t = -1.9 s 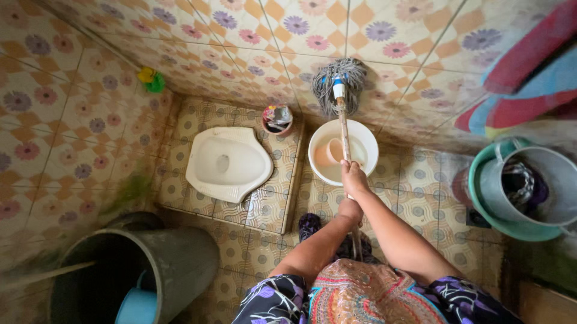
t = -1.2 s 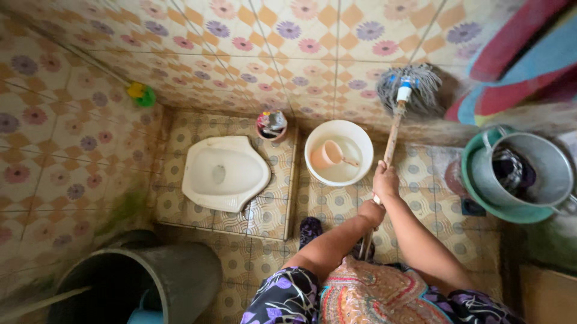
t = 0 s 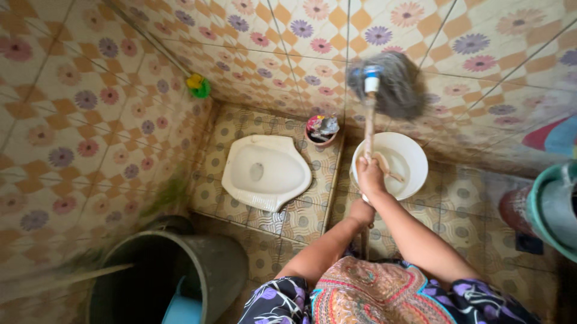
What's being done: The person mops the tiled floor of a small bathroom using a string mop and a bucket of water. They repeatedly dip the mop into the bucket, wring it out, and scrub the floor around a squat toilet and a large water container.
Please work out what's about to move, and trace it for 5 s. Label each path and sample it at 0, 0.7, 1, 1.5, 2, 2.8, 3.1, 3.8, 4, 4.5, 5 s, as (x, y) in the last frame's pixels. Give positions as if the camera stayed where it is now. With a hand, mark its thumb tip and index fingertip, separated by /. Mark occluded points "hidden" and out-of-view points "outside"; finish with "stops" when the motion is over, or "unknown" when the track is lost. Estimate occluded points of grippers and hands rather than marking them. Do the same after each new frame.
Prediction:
grey string mop with wooden handle: (371, 101) (375, 88) (451, 75) (534, 85) (488, 111) (448, 145) (453, 144) (428, 126) (425, 107) (494, 72) outside
left hand: (377, 203)/(375, 207) (391, 197)/(391, 204) (429, 205)/(426, 211) (470, 198)/(457, 209) (437, 214)/(429, 220) (416, 242)/(406, 246) (419, 243)/(410, 245) (415, 231)/(412, 239) (416, 220)/(413, 225) (457, 201)/(452, 206) (499, 181)/(492, 183)
right hand: (363, 158)/(368, 164) (375, 155)/(379, 164) (434, 149)/(435, 157) (490, 149)/(481, 161) (451, 166)/(442, 177) (419, 197)/(417, 203) (422, 198)/(419, 205) (412, 186)/(408, 196) (414, 176)/(412, 184) (466, 150)/(459, 159) (535, 125)/(525, 137)

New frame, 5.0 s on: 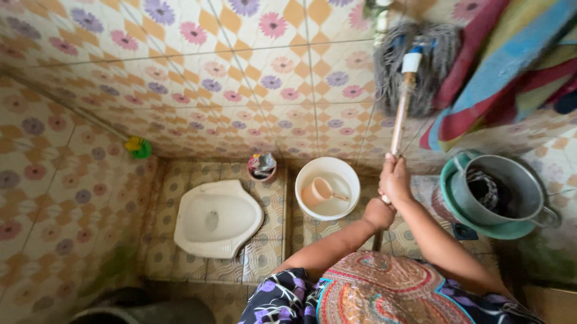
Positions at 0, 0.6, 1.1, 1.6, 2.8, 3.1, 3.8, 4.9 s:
grey string mop with wooden handle: (408, 83) (420, 51) (429, 40) (406, 97) (363, 179) (343, 159) (279, 158) (315, 139)
left hand: (397, 202)/(395, 204) (400, 181)/(396, 183) (401, 175)/(402, 174) (385, 212)/(381, 211) (354, 276)/(347, 283) (343, 264)/(341, 271) (311, 260)/(313, 269) (330, 253)/(332, 256)
right hand: (389, 154)/(389, 164) (396, 131)/(394, 140) (398, 125)/(395, 131) (382, 167)/(377, 176) (344, 232)/(345, 242) (328, 222)/(330, 228) (280, 224)/(289, 228) (301, 220)/(305, 221)

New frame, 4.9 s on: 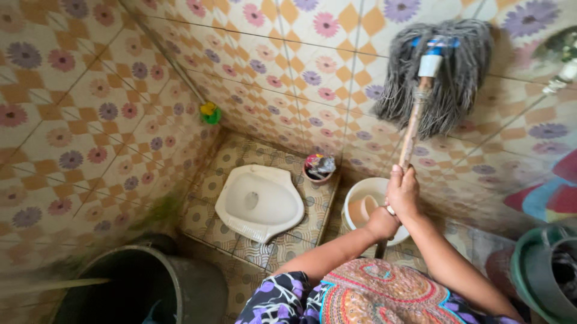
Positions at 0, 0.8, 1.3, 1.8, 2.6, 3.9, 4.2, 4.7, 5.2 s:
grey string mop with wooden handle: (425, 88) (395, 97) (341, 94) (318, 104) (352, 117) (444, 119) (433, 92) (414, 46) (440, 49)
left hand: (403, 215)/(403, 219) (391, 210)/(390, 221) (358, 207)/(358, 213) (348, 199)/(349, 207) (380, 216)/(380, 220) (427, 225)/(422, 236) (419, 206)/(415, 215) (416, 171)/(414, 179) (436, 181)/(435, 184)
right hand: (397, 166)/(397, 170) (379, 166)/(386, 168) (337, 162)/(347, 162) (322, 163)/(331, 164) (356, 177)/(362, 181) (419, 180)/(421, 187) (411, 161)/(414, 168) (400, 121)/(405, 127) (425, 128)/(427, 133)

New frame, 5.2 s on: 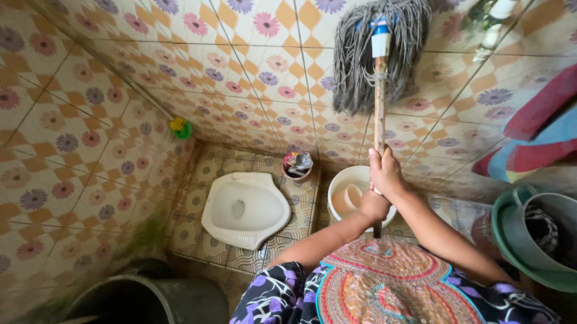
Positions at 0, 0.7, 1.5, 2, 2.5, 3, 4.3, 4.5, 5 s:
grey string mop with wooden handle: (380, 69) (405, 108) (403, 125) (356, 120) (359, 95) (354, 124) (386, 31) (372, 17) (336, 60)
left hand: (391, 198)/(391, 201) (393, 221)/(390, 228) (401, 206)/(396, 211) (402, 192)/(401, 186) (375, 207)/(375, 211) (378, 228)/(376, 234) (394, 155)/(392, 163) (389, 139)/(387, 146) (370, 146)/(368, 146)
right hand: (372, 151)/(375, 155) (384, 177)/(383, 187) (381, 170)/(380, 178) (376, 155)/(374, 164) (351, 171)/(358, 174) (352, 191)/(358, 193) (372, 110)/(378, 113) (367, 91)/(374, 94) (344, 113)/(351, 117)

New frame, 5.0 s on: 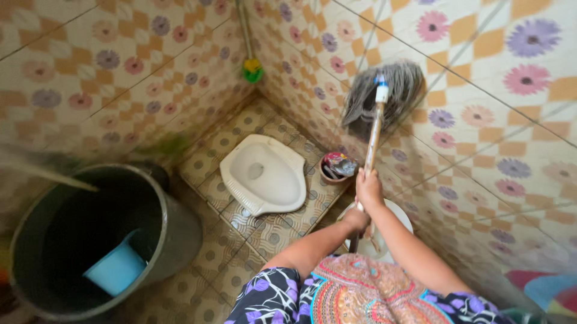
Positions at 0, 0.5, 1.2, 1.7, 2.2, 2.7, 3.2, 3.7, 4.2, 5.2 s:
grey string mop with wooden handle: (380, 111) (395, 139) (512, 156) (551, 118) (504, 46) outside outside outside (537, 4) (492, 85)
left hand: (373, 212)/(371, 210) (376, 239)/(370, 244) (444, 251)/(433, 258) (460, 221)/(447, 228) (449, 166)/(440, 172) (458, 127)/(449, 127) outside outside (455, 140)/(454, 140) (434, 195)/(429, 201)
right hand: (360, 168)/(366, 175) (369, 192)/(373, 198) (458, 206)/(454, 216) (488, 170)/(484, 180) (460, 107)/(460, 118) (476, 78)/(471, 84) outside outside (485, 79)/(524, 57) (452, 148)/(483, 131)

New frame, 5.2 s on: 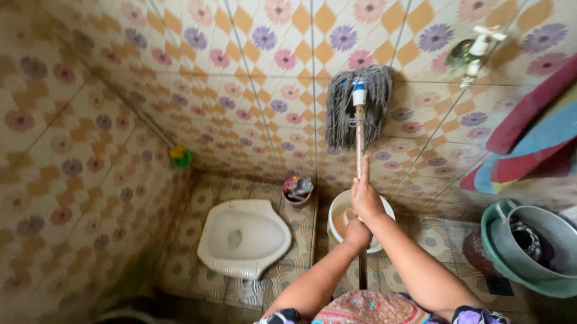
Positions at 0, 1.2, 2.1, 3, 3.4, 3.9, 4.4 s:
grey string mop with wooden handle: (360, 113) (217, 174) (145, 254) (280, 308) (238, 301) (236, 315) (170, 297)
left hand: (371, 220)/(371, 227) (268, 250)/(265, 253) (214, 275)/(216, 280) outside (304, 308)/(292, 312) outside (224, 320)/(221, 308)
right hand: (355, 180)/(370, 157) (273, 308)/(277, 271) outside outside outside/(311, 318) outside outside/(236, 322)

